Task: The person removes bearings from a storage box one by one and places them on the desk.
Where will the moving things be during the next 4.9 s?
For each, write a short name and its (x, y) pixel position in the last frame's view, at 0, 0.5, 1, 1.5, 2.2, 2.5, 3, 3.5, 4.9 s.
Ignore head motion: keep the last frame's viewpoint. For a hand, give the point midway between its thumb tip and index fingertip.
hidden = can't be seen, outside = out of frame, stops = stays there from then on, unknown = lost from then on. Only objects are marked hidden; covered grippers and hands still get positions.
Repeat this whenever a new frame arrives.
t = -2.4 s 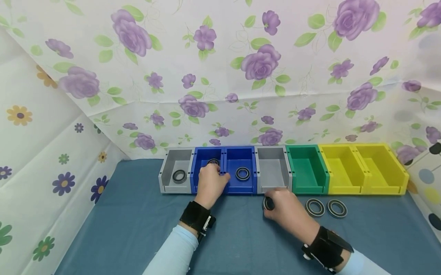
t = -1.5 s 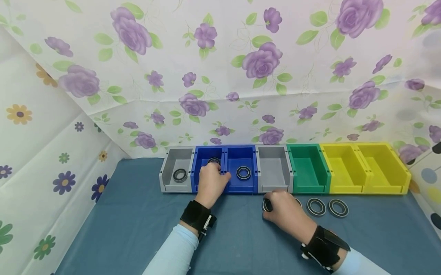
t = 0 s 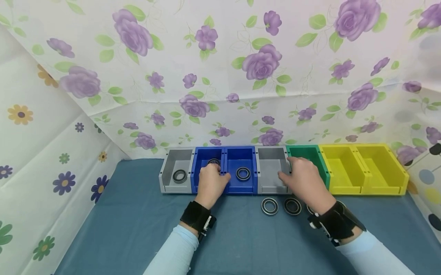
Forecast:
left hand: (223, 175) (223, 175) (223, 175) (223, 164) (245, 165) (245, 167) (246, 172) (245, 175) (242, 164)

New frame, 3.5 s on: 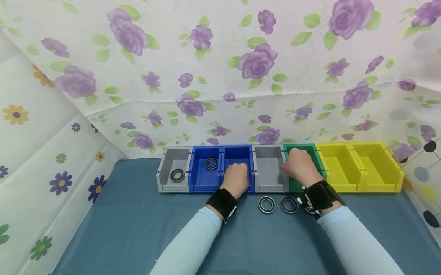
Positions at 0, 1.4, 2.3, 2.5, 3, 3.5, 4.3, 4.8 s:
black and silver ring bearing: hidden (237, 166) (236, 185) (238, 190) (242, 202) (245, 204) stops
left hand: (242, 174) (239, 163) (238, 183) (239, 189) (243, 200) (245, 203) (245, 204) (235, 175)

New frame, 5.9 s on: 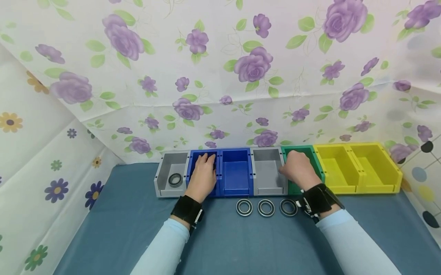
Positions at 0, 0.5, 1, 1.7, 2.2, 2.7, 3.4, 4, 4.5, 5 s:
black and silver ring bearing: hidden hidden hidden hidden (211, 175) (210, 177) (203, 169) (206, 173) (212, 180) (216, 192)
left hand: (212, 161) (213, 166) (213, 168) (212, 173) (211, 177) (209, 176) (206, 166) (209, 169) (215, 176) (220, 188)

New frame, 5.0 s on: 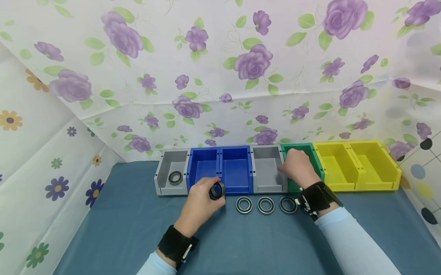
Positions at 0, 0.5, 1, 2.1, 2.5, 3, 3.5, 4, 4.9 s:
black and silver ring bearing: (216, 190) (220, 199) (222, 204) stops
left hand: (219, 186) (222, 196) (223, 203) (223, 205) (223, 203) (207, 178) (183, 166) (178, 169) (179, 173)

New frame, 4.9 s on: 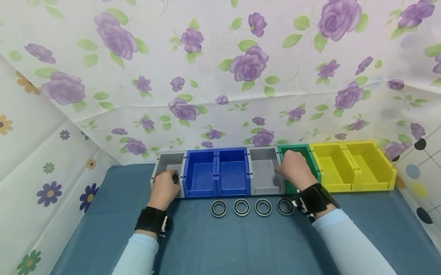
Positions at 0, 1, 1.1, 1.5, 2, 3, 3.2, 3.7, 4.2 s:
black and silver ring bearing: (174, 179) (175, 178) (175, 177) (166, 171) (167, 173) (183, 195) (185, 198) (189, 207) hidden
left hand: (176, 176) (176, 175) (175, 173) (168, 166) (170, 168) (186, 190) (189, 195) (193, 203) unknown

